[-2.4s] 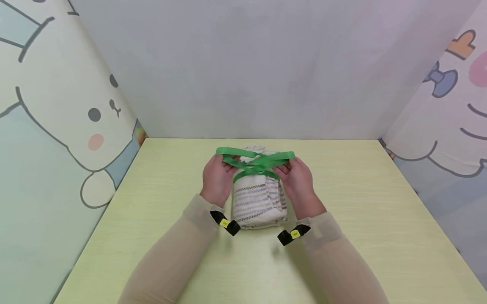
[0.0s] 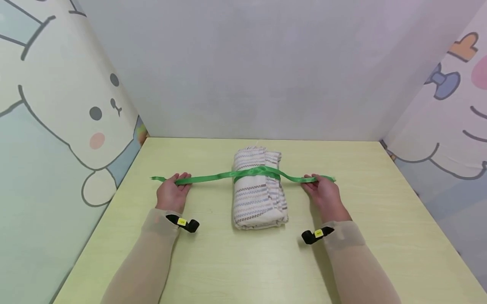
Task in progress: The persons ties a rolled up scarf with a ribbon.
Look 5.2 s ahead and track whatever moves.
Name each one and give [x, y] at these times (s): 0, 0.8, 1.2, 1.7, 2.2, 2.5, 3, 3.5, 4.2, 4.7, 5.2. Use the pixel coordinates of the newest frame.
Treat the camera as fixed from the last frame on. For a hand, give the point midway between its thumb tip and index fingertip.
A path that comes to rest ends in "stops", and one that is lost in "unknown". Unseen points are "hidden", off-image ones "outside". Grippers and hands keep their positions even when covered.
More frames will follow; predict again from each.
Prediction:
left hand: [171, 175] [194, 156] [236, 162] [250, 170] [250, 174] [251, 174] [248, 171] [243, 173] [234, 178] [231, 180] [224, 181]
right hand: [318, 175] [301, 160] [275, 160] [266, 167] [267, 170] [268, 170] [270, 169] [275, 170] [282, 174] [283, 176] [289, 176]

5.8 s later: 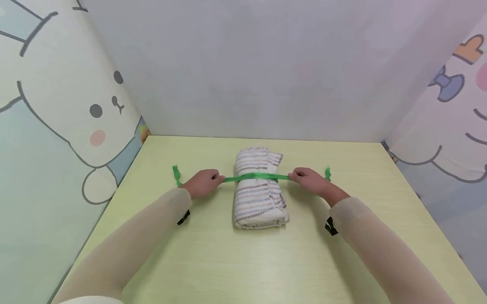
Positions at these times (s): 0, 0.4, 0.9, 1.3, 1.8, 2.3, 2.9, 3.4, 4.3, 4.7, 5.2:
left hand: [219, 182] [224, 184] [223, 183] [218, 187] [199, 184] [183, 185] [167, 188] [166, 190] [196, 183] [206, 178] [216, 188]
right hand: [295, 180] [290, 181] [291, 181] [291, 182] [307, 181] [327, 182] [340, 186] [344, 192] [319, 187] [303, 186] [291, 193]

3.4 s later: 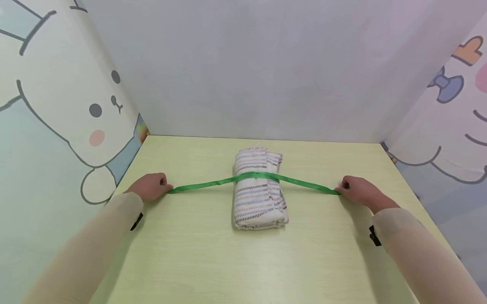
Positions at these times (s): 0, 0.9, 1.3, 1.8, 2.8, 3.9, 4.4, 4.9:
left hand: [164, 190] [195, 183] [206, 178] [216, 188] [226, 189] [226, 175] [225, 177] [221, 171]
right hand: [343, 192] [318, 187] [303, 186] [290, 194] [285, 183] [290, 176] [289, 176] [294, 170]

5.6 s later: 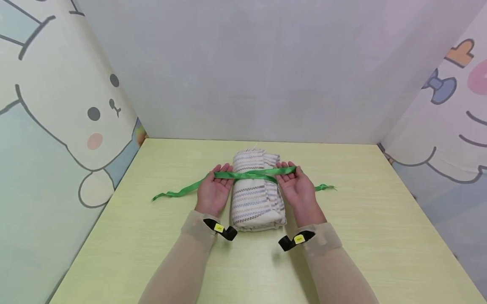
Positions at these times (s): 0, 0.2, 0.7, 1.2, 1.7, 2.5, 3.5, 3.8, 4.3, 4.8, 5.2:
left hand: [213, 169] [214, 168] [221, 160] [234, 158] [241, 161] [239, 160] [257, 165] [259, 166] [254, 162] stops
right hand: [297, 164] [298, 165] [292, 160] [277, 161] [275, 159] [268, 161] [258, 161] [254, 163] [258, 163] [256, 165] [261, 157]

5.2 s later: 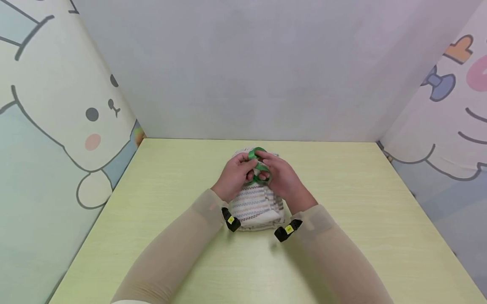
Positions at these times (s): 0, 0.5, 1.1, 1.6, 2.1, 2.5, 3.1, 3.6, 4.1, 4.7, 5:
left hand: [256, 162] [251, 160] [246, 158] [245, 158] [245, 158] [247, 157] [248, 159] [245, 161] stops
right hand: [259, 157] [264, 153] [259, 159] [264, 157] [258, 162] [256, 167] [256, 161] [268, 154] [283, 157] [288, 160] [287, 159]

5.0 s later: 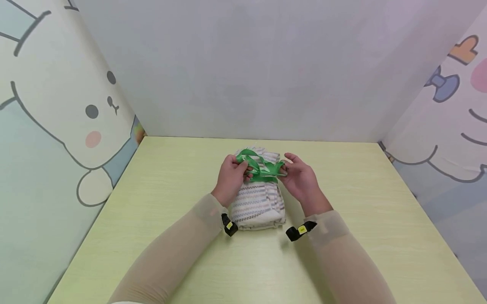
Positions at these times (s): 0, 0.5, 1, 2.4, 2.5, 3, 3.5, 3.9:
left hand: [245, 163] [243, 162] [243, 162] [219, 166] [228, 166] [239, 181] [236, 178] [229, 171]
right hand: [289, 159] [279, 166] [280, 172] [295, 171] [286, 170] [265, 178] [271, 177] [280, 175]

